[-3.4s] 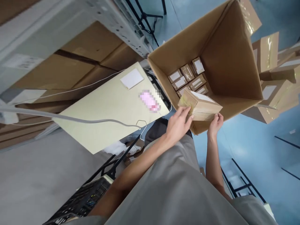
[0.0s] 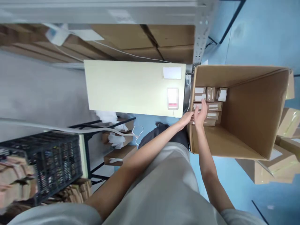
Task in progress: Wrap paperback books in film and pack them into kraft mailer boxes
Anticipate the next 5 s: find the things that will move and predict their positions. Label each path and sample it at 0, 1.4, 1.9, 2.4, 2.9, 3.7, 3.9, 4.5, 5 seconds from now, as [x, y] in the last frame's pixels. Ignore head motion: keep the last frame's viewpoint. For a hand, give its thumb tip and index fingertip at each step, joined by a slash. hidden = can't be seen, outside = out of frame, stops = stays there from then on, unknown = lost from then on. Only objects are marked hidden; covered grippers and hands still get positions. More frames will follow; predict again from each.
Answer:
left hand: [196, 114]/[196, 116] outside outside outside outside outside outside outside outside
right hand: [198, 106]/[200, 99] outside outside outside outside outside/[16, 94] outside/[18, 86] outside outside

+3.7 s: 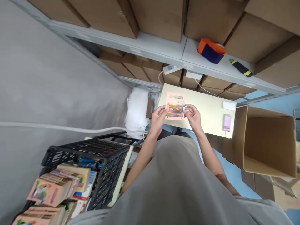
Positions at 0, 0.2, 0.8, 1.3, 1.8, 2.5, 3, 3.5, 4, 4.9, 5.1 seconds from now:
pink paperback book: [175, 106] [189, 100] [200, 101] [202, 111] [190, 110] [196, 114] [196, 107] [198, 111] [200, 108] stops
left hand: [169, 109]/[168, 108] [181, 105]/[179, 103] [196, 111]/[193, 107] [191, 112]/[191, 110] [185, 114]/[183, 111] [188, 114]/[186, 114] [192, 115]/[191, 111] [187, 113]/[184, 111] [194, 116]/[193, 113] [189, 114]/[186, 112] [188, 114]/[185, 112]
right hand: [183, 110]/[184, 106] [195, 106]/[194, 103] [194, 112]/[195, 104] [203, 114]/[198, 110] [194, 112]/[193, 105] [199, 115]/[194, 112] [192, 118]/[192, 109] [201, 114]/[197, 110] [193, 117]/[193, 107] [206, 111]/[201, 109] [205, 113]/[200, 111]

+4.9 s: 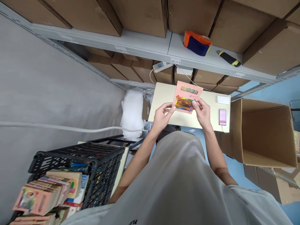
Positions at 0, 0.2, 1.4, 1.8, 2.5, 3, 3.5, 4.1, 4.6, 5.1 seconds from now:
pink paperback book: [187, 97] [185, 99] [180, 106] [181, 104] [187, 107] [182, 100] [172, 106] [169, 109] [165, 95] [164, 93]
left hand: [176, 107]/[175, 106] [175, 106]/[174, 106] [172, 107]/[174, 101] [172, 102]/[171, 104] [191, 117]/[195, 113] [173, 104]/[173, 98] [173, 103]/[181, 106] [163, 114]/[164, 109] [159, 102]/[161, 97] [145, 112]/[147, 108]
right hand: [192, 101]/[189, 101] [191, 103]/[187, 102] [191, 108]/[187, 103] [189, 105]/[187, 112] [181, 105]/[176, 102] [188, 103]/[186, 102] [166, 117]/[165, 113] [170, 108]/[172, 112] [165, 96]/[168, 97] [153, 100]/[156, 102]

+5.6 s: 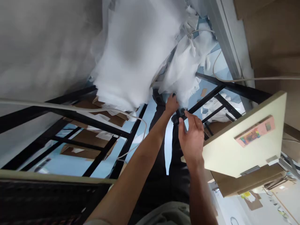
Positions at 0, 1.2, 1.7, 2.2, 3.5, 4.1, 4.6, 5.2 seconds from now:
translucent white wrapping film sheet: [179, 74] [169, 81] [179, 96] [257, 167] [236, 156] [253, 184] [241, 163] [258, 173]
left hand: [176, 102]/[177, 97] [174, 100]/[174, 100] [182, 118]/[178, 101] [246, 207]/[261, 209] [217, 159]/[218, 153] [267, 174]/[266, 163] [229, 144]/[227, 144] [219, 144]/[221, 144]
right hand: [182, 120]/[182, 112] [168, 126]/[168, 116] [201, 151]/[208, 124] [285, 220]/[259, 188] [239, 167]/[240, 159] [260, 182]/[255, 179] [253, 171]/[247, 165] [263, 178]/[272, 176]

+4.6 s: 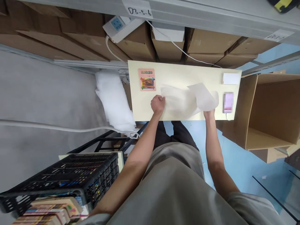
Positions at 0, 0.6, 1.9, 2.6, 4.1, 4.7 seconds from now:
pink paperback book: [147, 79] [147, 79] [147, 79] [147, 79] [140, 84] [153, 100]
translucent white wrapping film sheet: [187, 101] [183, 96] [194, 96] [186, 100] [181, 100] [181, 100]
left hand: [163, 97]/[162, 99] [143, 102]/[139, 100] [167, 107]/[160, 100] [149, 95]/[147, 88] [134, 86]/[132, 88] [145, 103]/[146, 102]
right hand: [207, 99]/[205, 99] [202, 96]/[209, 88] [210, 105]/[209, 108] [157, 98]/[154, 93] [148, 89]/[150, 87] [157, 104]/[158, 102]

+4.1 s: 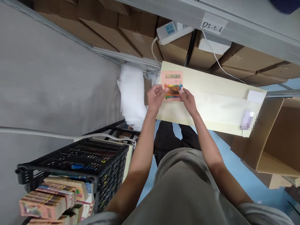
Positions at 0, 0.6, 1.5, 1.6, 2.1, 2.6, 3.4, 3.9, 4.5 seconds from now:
pink paperback book: [172, 86] [175, 102] [174, 102] [173, 102] [179, 103] [178, 103] [190, 101] [189, 103] [179, 101]
translucent white wrapping film sheet: [206, 108] [206, 108] [207, 108] [206, 108] [211, 110] [215, 110] [221, 108] [217, 106] [204, 108]
left hand: [167, 87]/[163, 88] [168, 104]/[169, 103] [166, 106]/[165, 107] [166, 105]/[164, 107] [172, 105]/[171, 106] [173, 103]/[171, 99] [192, 111]/[193, 103] [184, 108]/[183, 102] [174, 99]/[172, 96]
right hand: [179, 92]/[178, 90] [178, 106]/[179, 105] [179, 105]/[179, 108] [179, 105]/[179, 108] [184, 104]/[183, 107] [185, 105]/[184, 106] [195, 100]/[193, 95] [197, 105]/[196, 102] [184, 107]/[183, 99]

